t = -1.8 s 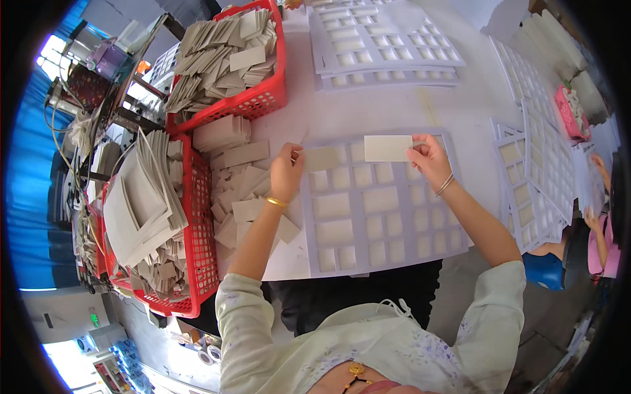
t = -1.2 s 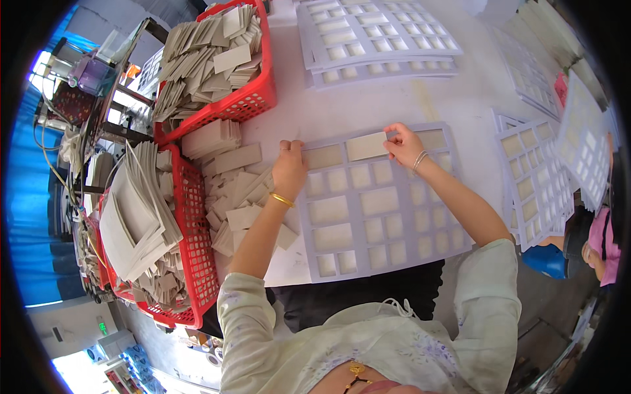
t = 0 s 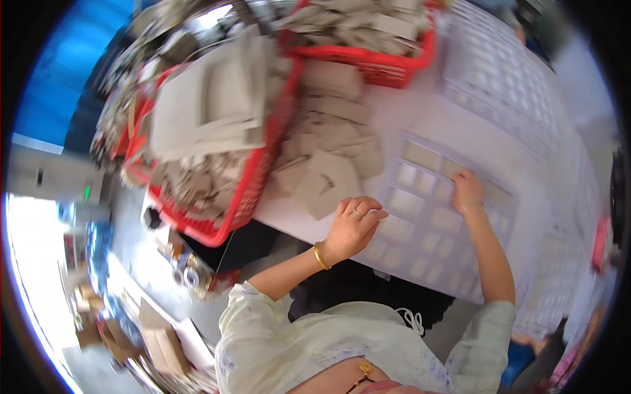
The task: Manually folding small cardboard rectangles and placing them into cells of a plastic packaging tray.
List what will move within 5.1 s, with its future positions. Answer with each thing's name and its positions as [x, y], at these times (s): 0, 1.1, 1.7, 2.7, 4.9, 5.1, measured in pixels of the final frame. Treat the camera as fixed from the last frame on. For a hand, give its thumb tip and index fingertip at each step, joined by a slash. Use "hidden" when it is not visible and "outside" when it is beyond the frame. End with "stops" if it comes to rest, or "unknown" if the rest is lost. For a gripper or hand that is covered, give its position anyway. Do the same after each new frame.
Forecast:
bunch of small cardboard squares: hidden hidden [354, 214] [396, 174] hidden hidden
left hand: [372, 220]/[382, 212] [231, 198]/[227, 192] [345, 223]/[344, 205] [392, 171]/[391, 159] [345, 220]/[356, 216] [236, 192]/[236, 187]
right hand: [458, 187]/[453, 181] [446, 203]/[441, 195] [368, 213]/[365, 203] [421, 178]/[424, 169] [442, 203]/[441, 201] [439, 197]/[440, 194]

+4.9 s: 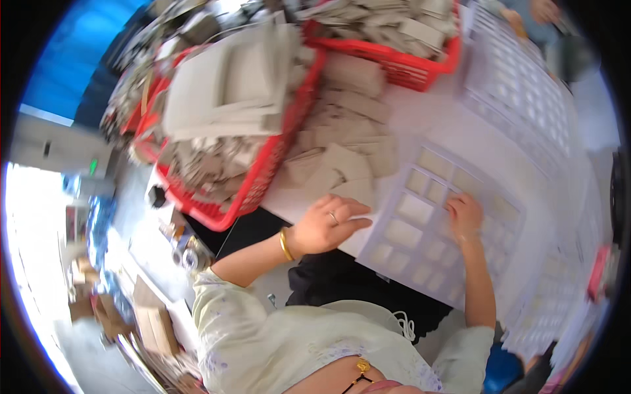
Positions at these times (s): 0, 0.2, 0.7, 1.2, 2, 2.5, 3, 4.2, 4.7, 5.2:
small cardboard square: hidden hidden hidden [369, 224] [465, 205] stops
wide cardboard rectangle: hidden hidden hidden [355, 173] [355, 173] [355, 173] [363, 176] [411, 209] [408, 205] [406, 205]
wide cardboard rectangle: hidden hidden hidden hidden [354, 206] [354, 206] [364, 208] [397, 234] stops
left hand: [350, 218]/[362, 214] [242, 182]/[241, 176] [207, 169]/[201, 164] [355, 229]/[355, 215] [354, 217]/[345, 195] [358, 223]/[344, 198] [362, 222]/[353, 203] [383, 227]/[387, 214] [372, 238]/[377, 223] [372, 237]/[377, 226]
right hand: [447, 208]/[447, 206] [445, 202]/[446, 198] [448, 204]/[447, 202] [382, 231]/[387, 211] [470, 203]/[471, 197] [461, 204]/[466, 194] [371, 172]/[372, 157] [423, 217]/[429, 205] [424, 212]/[425, 203] [419, 210]/[419, 204]

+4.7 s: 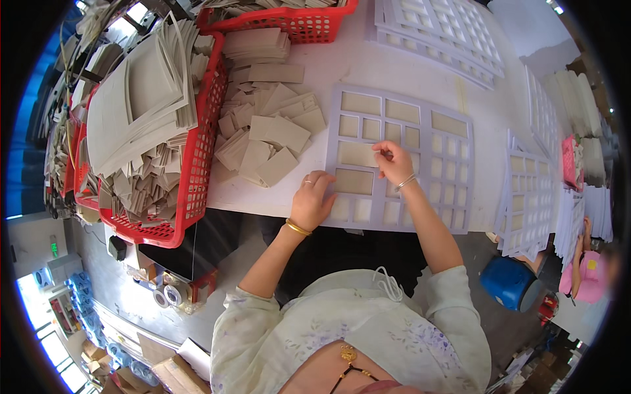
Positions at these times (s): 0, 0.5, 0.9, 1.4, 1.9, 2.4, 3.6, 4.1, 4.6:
small cardboard rectangle: hidden hidden hidden hidden hidden hidden [345, 178] [337, 208] [339, 207]
small cardboard rectangle: hidden hidden hidden hidden hidden hidden [349, 169] [361, 211] [360, 210]
left hand: [332, 196]/[332, 180] [332, 196]/[333, 182] [333, 196]/[333, 184] [331, 196]/[331, 186] [320, 190]/[321, 183] [319, 185]/[318, 177] [330, 179]/[330, 172] [337, 203]/[339, 198] [341, 201]/[342, 199]
right hand: [376, 155]/[375, 147] [371, 154]/[368, 149] [383, 153]/[377, 145] [384, 162]/[374, 155] [358, 140]/[351, 132] [256, 110]/[245, 104] [357, 171]/[361, 167] [367, 207]/[367, 202] [363, 207]/[363, 200]

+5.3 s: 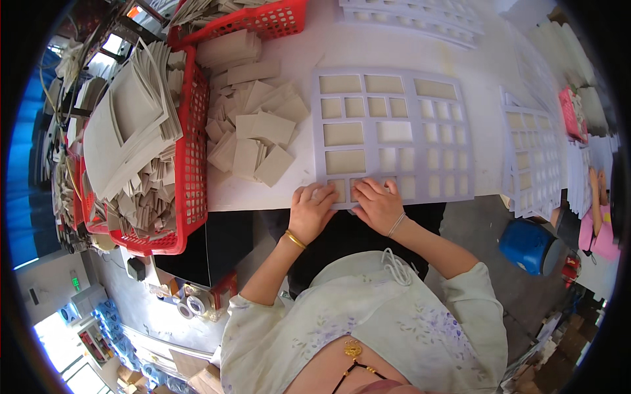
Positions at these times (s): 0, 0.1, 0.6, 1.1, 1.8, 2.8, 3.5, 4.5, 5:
white compartment tray: [394, 136] [394, 136] [400, 139] [417, 125] [532, 158] [538, 155] stops
stack of white compartment trays: [412, 15] [412, 15] [412, 15] [412, 15] [412, 15] [412, 15] [406, 18] [408, 113] [409, 120]
left hand: [331, 212]/[336, 194] [330, 212]/[336, 194] [338, 207]/[323, 183] [346, 210]/[340, 184] [345, 188]/[345, 165] [341, 50]/[321, 33] [338, 87]/[322, 72] [305, 202]/[297, 185] [299, 209]/[297, 190]
right hand: [357, 210]/[357, 192] [358, 210]/[359, 194] [425, 197]/[420, 200] [448, 175]/[444, 176] [554, 197]/[553, 199] [467, 53]/[468, 60] [466, 83]/[465, 90] [479, 197]/[470, 189] [504, 190]/[506, 189]

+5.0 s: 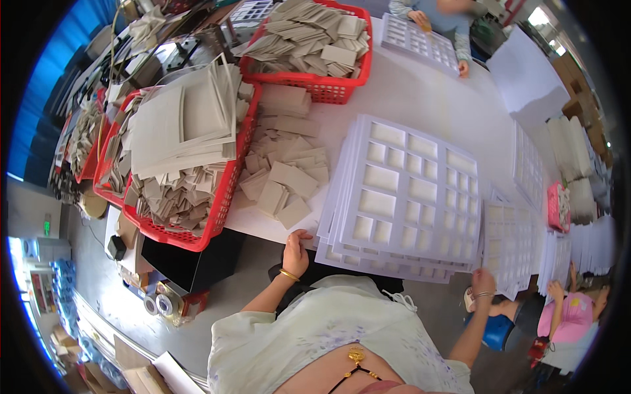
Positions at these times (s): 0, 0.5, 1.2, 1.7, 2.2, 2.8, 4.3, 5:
long cardboard strip: [298, 126] [298, 126] [327, 122] [473, 166] [462, 166] stops
grey cardboard rectangle: [338, 55] [338, 55] [338, 55] [338, 55] [338, 55] [338, 55] [338, 55] [350, 61]
left hand: [301, 246]/[306, 231] [314, 227]/[320, 221] [314, 231]/[321, 225] [307, 213]/[313, 210] [329, 214]/[331, 204] [335, 219]/[338, 211] [328, 141]/[332, 134] [334, 68]/[341, 51]
right hand: [474, 273]/[476, 272] [358, 132]/[358, 125] [355, 133]/[353, 118] [485, 180]/[484, 164] [474, 180]/[472, 164] [482, 172]/[477, 169] [446, 129]/[446, 128] [359, 72]/[356, 70]

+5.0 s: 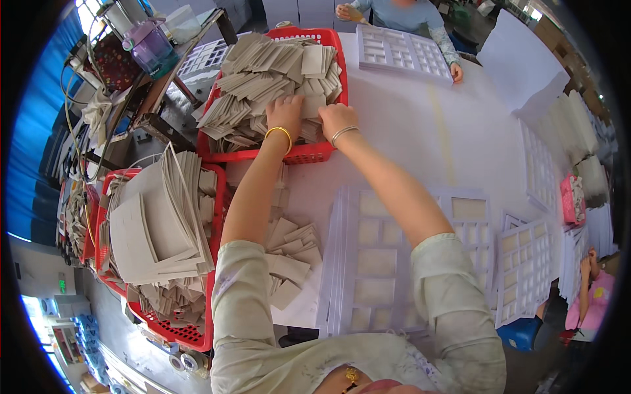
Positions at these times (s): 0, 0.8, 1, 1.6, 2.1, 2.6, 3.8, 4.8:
grey cardboard rectangle: hidden [330, 137] [371, 198] [372, 198] [373, 199] [379, 198] stops
grey cardboard rectangle: [313, 106] [395, 129] [445, 170] [431, 199] [419, 201] [430, 206] [415, 203] [414, 204]
left hand: [297, 119]/[300, 96] [323, 162]/[321, 139] [357, 209]/[369, 190] [363, 211]/[370, 194] [360, 218]/[362, 203] [396, 202]/[391, 198] [176, 360]/[180, 359] [212, 314]/[211, 308]
right hand: [326, 117]/[323, 115] [409, 134]/[408, 123] [458, 175]/[459, 157] [445, 199]/[447, 183] [431, 206]/[433, 190] [448, 211]/[450, 190] [414, 196]/[407, 190] [427, 200]/[417, 190]

